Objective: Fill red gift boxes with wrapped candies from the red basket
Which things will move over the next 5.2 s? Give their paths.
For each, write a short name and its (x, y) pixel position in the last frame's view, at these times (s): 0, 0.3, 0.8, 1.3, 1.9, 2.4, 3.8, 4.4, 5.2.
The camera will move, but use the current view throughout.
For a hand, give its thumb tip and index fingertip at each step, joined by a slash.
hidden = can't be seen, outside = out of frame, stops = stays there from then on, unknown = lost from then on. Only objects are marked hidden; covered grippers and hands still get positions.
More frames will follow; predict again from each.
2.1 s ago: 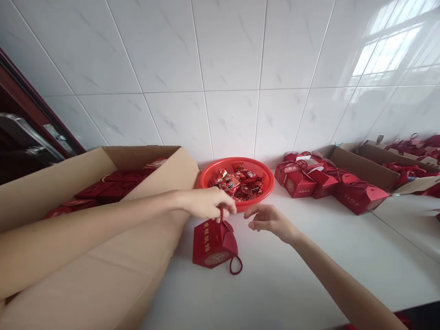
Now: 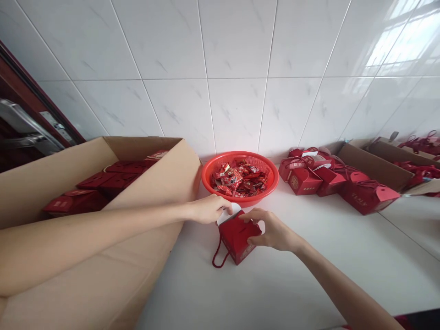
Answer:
red gift box with rope handles: (239, 236) (236, 235) (236, 234) (234, 244) (238, 247) (240, 228) (237, 229) (236, 230) (234, 227)
left hand: (222, 214)/(232, 222) (222, 217)/(223, 222) (228, 229)/(226, 227) (225, 246)/(232, 229) (226, 238)/(247, 213) (225, 237)/(232, 227) (233, 222)/(230, 229) (235, 219)/(228, 227) (236, 171)/(234, 177)
right hand: (250, 241)/(237, 222) (247, 251)/(246, 246) (256, 242)/(251, 248) (242, 247)/(247, 235) (253, 213)/(257, 222) (255, 205)/(261, 216) (249, 188)/(246, 183) (242, 184)/(247, 186) (239, 163)/(244, 177)

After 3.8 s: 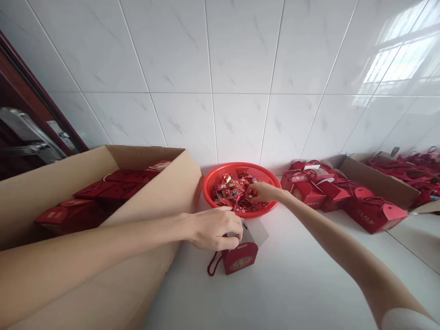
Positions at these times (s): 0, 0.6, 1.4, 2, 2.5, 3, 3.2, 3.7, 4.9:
handful of red wrapped candies: hidden hidden (243, 190) (236, 189) (237, 190) (236, 190) (235, 188) (235, 187) (230, 188)
left hand: (236, 242)/(233, 250) (238, 239)/(231, 247) (240, 187)/(237, 192) (233, 187)/(227, 194) (234, 190)/(227, 197) (232, 189)/(227, 196) (231, 187)/(225, 194) (230, 186)/(226, 192) (231, 186)/(222, 189)
right hand: (252, 202)/(249, 196) (245, 197)/(250, 200) (243, 178)/(248, 192) (247, 213)/(235, 209) (243, 211)/(234, 207) (243, 202)/(244, 198) (245, 196)/(246, 192) (245, 186)/(246, 187) (251, 190)/(247, 189)

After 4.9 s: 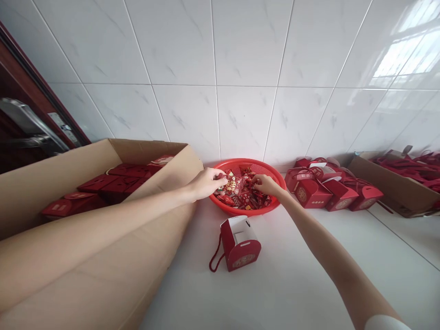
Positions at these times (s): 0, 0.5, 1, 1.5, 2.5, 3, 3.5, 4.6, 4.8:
left hand: (234, 182)/(225, 185) (233, 182)/(229, 184) (232, 183)/(229, 184) (231, 183)/(230, 184) (235, 186)/(230, 188) (234, 187)/(230, 189) (231, 186)/(236, 179) (237, 185)/(233, 187) (237, 186)/(233, 187)
right hand: (255, 186)/(251, 185) (250, 198)/(245, 197) (251, 185)/(250, 186) (241, 202)/(240, 198) (257, 198)/(260, 197) (256, 188)/(262, 190) (251, 182)/(254, 181) (260, 206)/(255, 197) (254, 192)/(252, 192)

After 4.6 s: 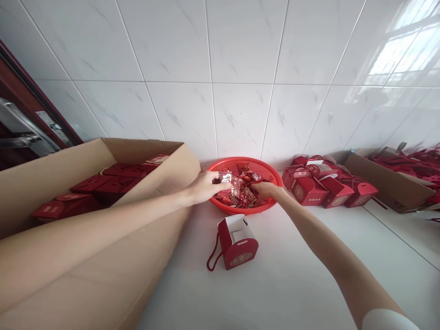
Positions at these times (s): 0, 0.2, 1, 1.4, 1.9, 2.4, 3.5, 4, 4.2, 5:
handful of red wrapped candies: (230, 183) (231, 183) (229, 184) (230, 185) (230, 182) (227, 178) stops
left hand: (234, 184)/(230, 186) (234, 185)/(230, 186) (234, 187)/(231, 189) (234, 186)/(231, 188) (239, 183)/(230, 192) (235, 177)/(230, 182) (234, 175)/(230, 178) (233, 170)/(230, 176) (233, 171)/(230, 174) (233, 173)/(229, 178)
right hand: (257, 205)/(253, 195) (251, 191)/(249, 190) (248, 201)/(251, 199) (249, 184)/(247, 180) (237, 187)/(235, 184) (253, 177)/(247, 177) (245, 181)/(247, 183) (252, 192)/(251, 194) (250, 193)/(246, 193) (241, 205)/(240, 200)

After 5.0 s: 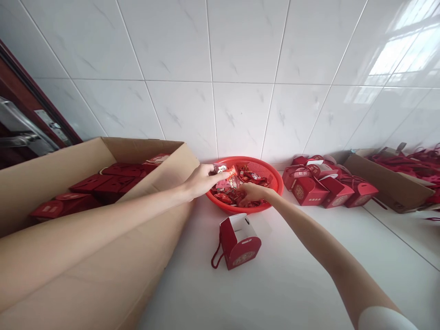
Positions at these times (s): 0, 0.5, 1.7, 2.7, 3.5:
handful of red wrapped candies: (226, 176) (226, 176) (236, 187) (237, 192) (243, 202)
left hand: (233, 173)/(229, 178) (233, 173)/(229, 178) (245, 193)/(243, 194) (245, 197)/(242, 196) (247, 212)/(244, 203)
right hand: (240, 204)/(240, 200) (243, 181)/(248, 179) (245, 197)/(251, 195) (249, 201)/(255, 197) (254, 193)/(255, 198)

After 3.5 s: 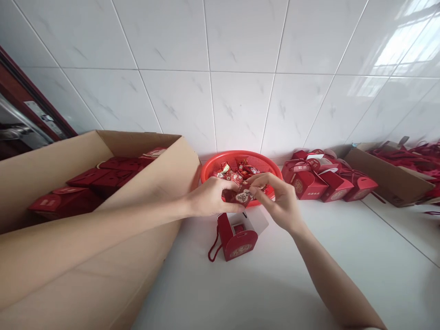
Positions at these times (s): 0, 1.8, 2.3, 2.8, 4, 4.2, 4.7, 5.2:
red gift box with rope handles: (238, 236) (238, 236) (238, 245) (239, 235) (238, 239) (238, 240) (240, 240) (233, 243)
handful of red wrapped candies: (241, 195) (248, 192) (249, 217) (240, 228) (233, 234) (239, 232) hidden hidden
left hand: (246, 205)/(242, 197) (232, 213)/(234, 211) (217, 230)/(226, 232) (222, 237)/(232, 230) (222, 238)/(224, 235) (223, 236)/(224, 232) (227, 226)/(218, 226) (226, 230)/(220, 230)
right hand: (252, 187)/(254, 191) (254, 187)/(257, 190) (258, 210)/(257, 214) (252, 219)/(246, 223) (245, 242)/(244, 248) (252, 235)/(241, 237) (253, 227)/(253, 230) (230, 261)/(232, 234)

